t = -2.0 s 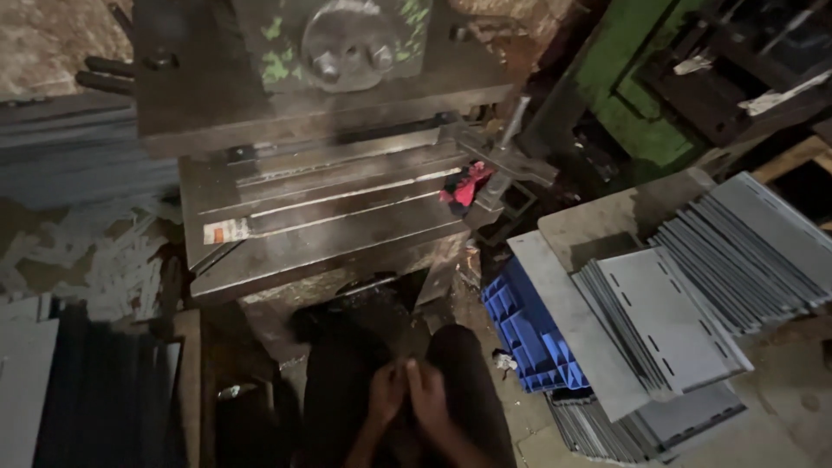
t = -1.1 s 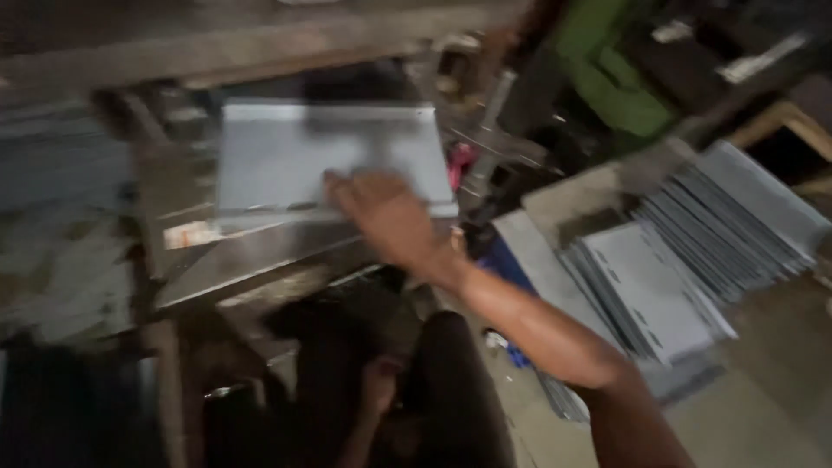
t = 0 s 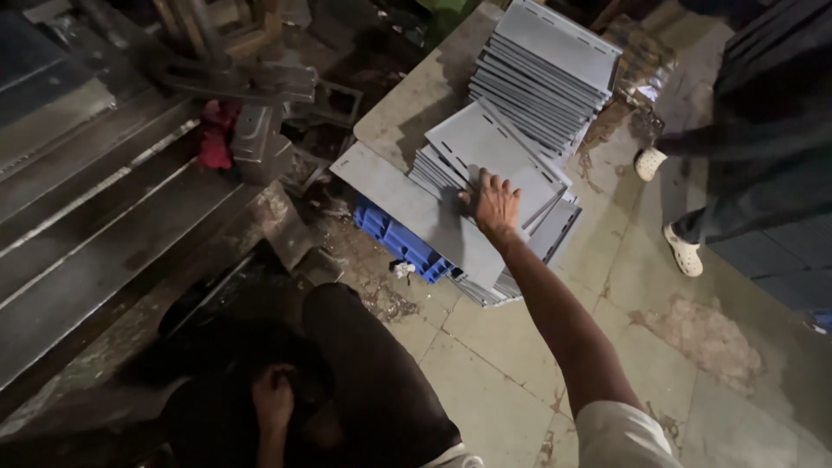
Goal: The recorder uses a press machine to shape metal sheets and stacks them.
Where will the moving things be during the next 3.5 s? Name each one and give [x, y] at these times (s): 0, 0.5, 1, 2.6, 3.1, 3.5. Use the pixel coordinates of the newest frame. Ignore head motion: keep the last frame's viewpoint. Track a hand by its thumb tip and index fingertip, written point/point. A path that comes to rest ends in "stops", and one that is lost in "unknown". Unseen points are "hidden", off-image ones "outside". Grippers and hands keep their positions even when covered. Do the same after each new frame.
gray slotted metal sheet: [495, 159] [487, 158] [497, 162] [466, 267] stops
gray slotted metal sheet: hidden hidden hidden hidden [35, 270] outside
right hand: [462, 194]/[483, 175] [469, 204]/[489, 180] [448, 205]/[467, 186] [277, 386]/[276, 377] [285, 384]/[284, 370] [286, 389]/[283, 377]

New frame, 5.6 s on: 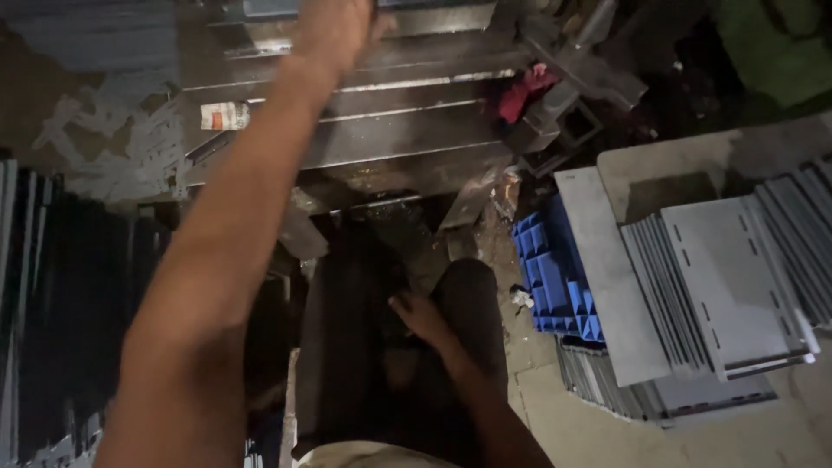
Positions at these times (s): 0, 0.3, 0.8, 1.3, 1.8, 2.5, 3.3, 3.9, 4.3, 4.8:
gray slotted metal sheet: hidden outside outside outside outside outside [605, 245] [750, 285] [762, 280] [744, 280]
right hand: [391, 300]/[393, 302] [394, 299]/[399, 293] [424, 289]/[422, 282] [427, 290]/[428, 281] [427, 247]/[429, 239] [387, 44]/outside [611, 316]/[613, 298] [705, 303]/[732, 292] [696, 305]/[730, 291] [698, 306]/[729, 293]

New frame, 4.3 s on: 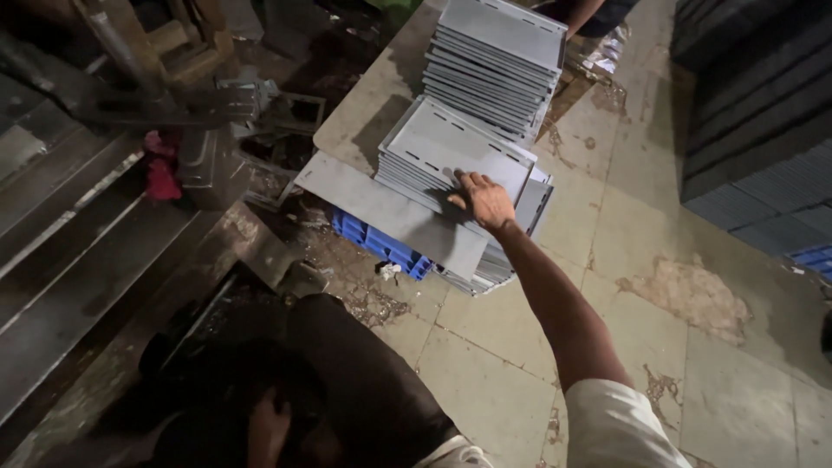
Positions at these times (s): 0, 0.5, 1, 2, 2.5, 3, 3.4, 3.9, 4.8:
left hand: [287, 398]/[274, 387] [288, 401]/[276, 390] [284, 401]/[269, 394] [281, 402]/[268, 394] [282, 406]/[268, 395] [284, 403]/[270, 393] [288, 407]/[278, 407] [289, 406]/[281, 402] [288, 413]/[273, 399]
right hand: [448, 199]/[457, 172] [450, 198]/[458, 173] [444, 196]/[457, 172] [448, 186]/[462, 172] [450, 199]/[461, 173] [448, 200]/[458, 176] [329, 322]/[331, 303] [273, 399]/[265, 381] [477, 179]/[501, 157]

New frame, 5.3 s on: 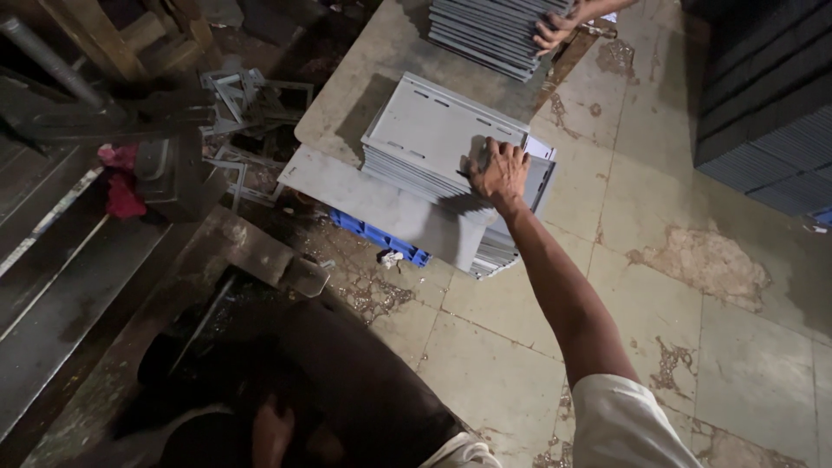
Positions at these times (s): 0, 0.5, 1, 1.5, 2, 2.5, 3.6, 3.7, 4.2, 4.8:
left hand: [290, 404]/[274, 394] [289, 401]/[275, 391] [291, 403]/[277, 392] [292, 398]/[283, 392] [282, 410]/[276, 397] [278, 389]/[279, 383] [297, 406]/[287, 405] [296, 406]/[287, 406] [295, 404]/[294, 405] [293, 403]/[285, 398]
right hand: [470, 163]/[489, 138] [468, 163]/[487, 140] [471, 163]/[488, 137] [364, 270]/[355, 244] [273, 395]/[254, 376] [281, 415]/[262, 396] [295, 417]/[271, 395] stops

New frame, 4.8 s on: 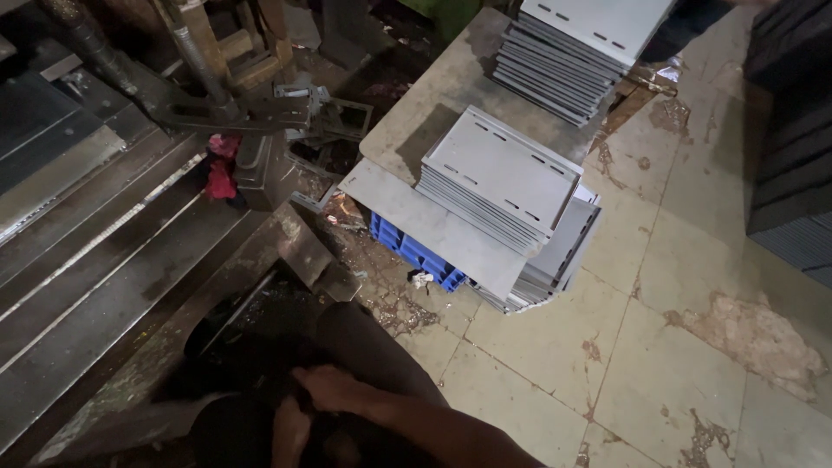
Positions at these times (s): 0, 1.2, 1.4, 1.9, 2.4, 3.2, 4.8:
left hand: [312, 394]/[305, 388] outside outside outside outside outside unknown
right hand: [312, 400]/[296, 377] [303, 383]/[294, 368] [306, 381]/[298, 368] [304, 385]/[295, 372] [308, 384]/[299, 371] [312, 383]/[311, 375] [282, 458]/[284, 442]

